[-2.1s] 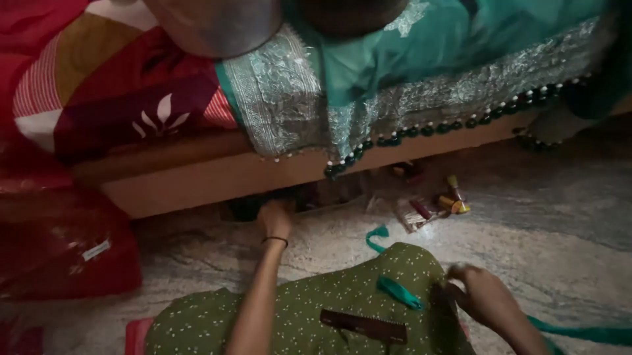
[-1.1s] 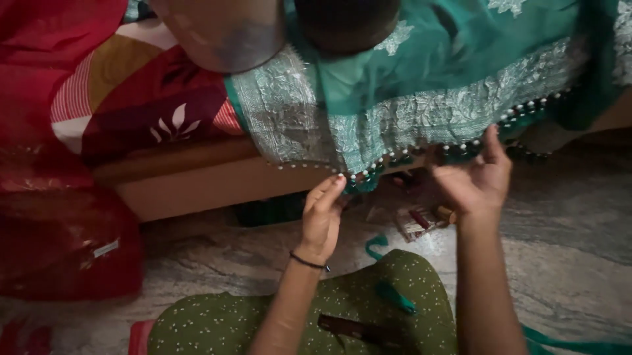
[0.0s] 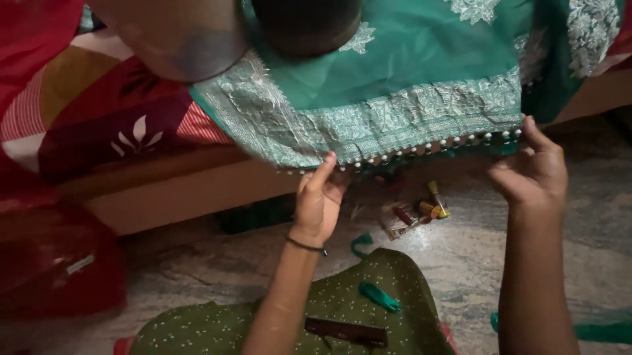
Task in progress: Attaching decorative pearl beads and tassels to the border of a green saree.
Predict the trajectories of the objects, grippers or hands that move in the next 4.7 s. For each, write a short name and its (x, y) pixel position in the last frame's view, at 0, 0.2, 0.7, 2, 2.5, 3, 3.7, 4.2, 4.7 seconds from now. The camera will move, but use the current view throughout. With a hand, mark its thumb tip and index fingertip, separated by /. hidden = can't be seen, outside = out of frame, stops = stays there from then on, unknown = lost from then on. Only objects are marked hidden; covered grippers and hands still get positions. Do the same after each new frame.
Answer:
left hand: (330, 159)/(336, 154) (328, 155)/(342, 150) (346, 168)/(356, 163) (363, 165)/(363, 161) (348, 154)/(355, 150) (317, 150)/(370, 150) (376, 154)/(381, 146) (377, 155)/(376, 148) (343, 153)/(366, 166)
right hand: (532, 115)/(517, 108) (524, 120)/(510, 112) (525, 121)/(511, 114) (519, 121)/(509, 116) (520, 123)/(509, 118) (521, 115)/(511, 111) (524, 116)/(512, 110) (529, 115)/(522, 113) (532, 114)/(525, 112)

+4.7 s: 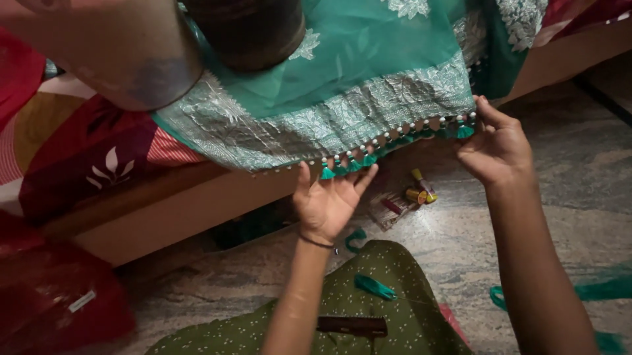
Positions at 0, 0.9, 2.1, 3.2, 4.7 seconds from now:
green saree with silver border: (346, 84) (338, 84) (340, 93) stops
black-handled scissors: hidden hidden hidden (408, 216) (394, 203)
left hand: (302, 162)/(327, 171) (295, 169)/(306, 163) (303, 169)/(308, 168) (285, 192)/(293, 194) (285, 191)/(290, 195)
right hand: (483, 96)/(477, 96) (421, 302)/(392, 310) outside (440, 251)/(453, 236) (422, 234)/(427, 215)

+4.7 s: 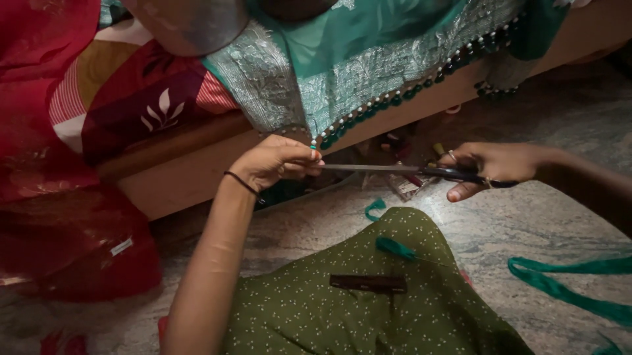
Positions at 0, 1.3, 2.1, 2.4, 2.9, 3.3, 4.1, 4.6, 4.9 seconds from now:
black-handled scissors: (420, 171) (412, 167) (420, 173) (421, 173) (415, 166) (418, 166) (425, 168) (423, 181) (415, 313)
left hand: (313, 153)/(316, 158) (317, 154)/(319, 158) (317, 151)/(319, 157) (318, 151)/(321, 156) (322, 150)/(325, 155) (324, 150)/(327, 154) (321, 150)/(324, 154) (323, 151)/(327, 153) (321, 144)/(331, 142)
right hand: (449, 199)/(452, 184) (440, 194)/(438, 178) (448, 202)/(463, 190) (450, 200)/(452, 174) (441, 195)/(438, 178) (449, 195)/(447, 174) (453, 195)/(449, 178) (449, 213)/(452, 199) (442, 310)/(449, 295)

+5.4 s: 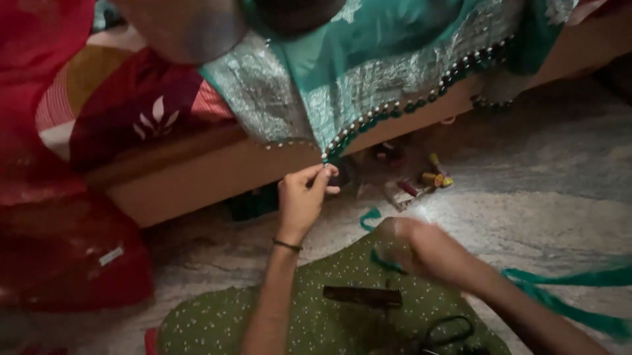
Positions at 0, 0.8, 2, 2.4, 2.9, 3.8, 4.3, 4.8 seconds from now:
green saree with silver border: (375, 59) (355, 72) (368, 66) (366, 68) (373, 71) (364, 71) stops
black-handled scissors: (427, 343) (427, 343) (427, 343) (427, 343) (417, 347) (397, 178) (390, 179) (390, 181)
left hand: (329, 171)/(332, 170) (310, 180)/(318, 159) (338, 171)/(326, 170) (330, 174)/(323, 171) (346, 145)/(352, 144) (314, 134)/(323, 136) (310, 143)/(318, 146) (302, 139)/(310, 142)
right hand: (394, 256)/(392, 244) (335, 179)/(328, 181) (356, 178)/(359, 180) (430, 327)/(429, 323) (444, 343)/(446, 339) (406, 237)/(415, 214) (405, 232)/(418, 218) (406, 240)/(411, 210)

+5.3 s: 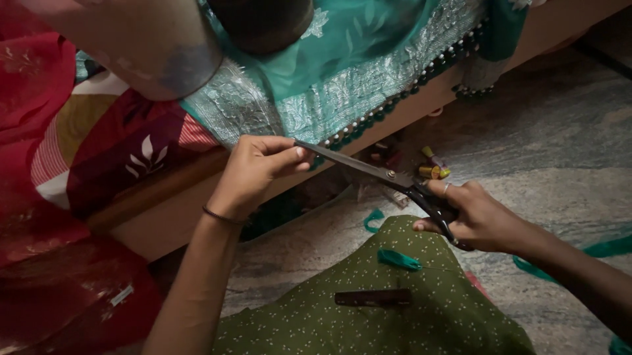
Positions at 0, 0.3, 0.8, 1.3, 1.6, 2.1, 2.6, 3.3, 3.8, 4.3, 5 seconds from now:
right hand: (412, 230)/(422, 211) (415, 232)/(420, 210) (419, 231)/(424, 210) (409, 230)/(416, 206) (417, 231)/(431, 213) (411, 232)/(425, 214) (415, 235)/(424, 214) (424, 221)/(422, 192) (415, 225)/(421, 202) (427, 226)/(426, 195) (418, 217)/(424, 196)

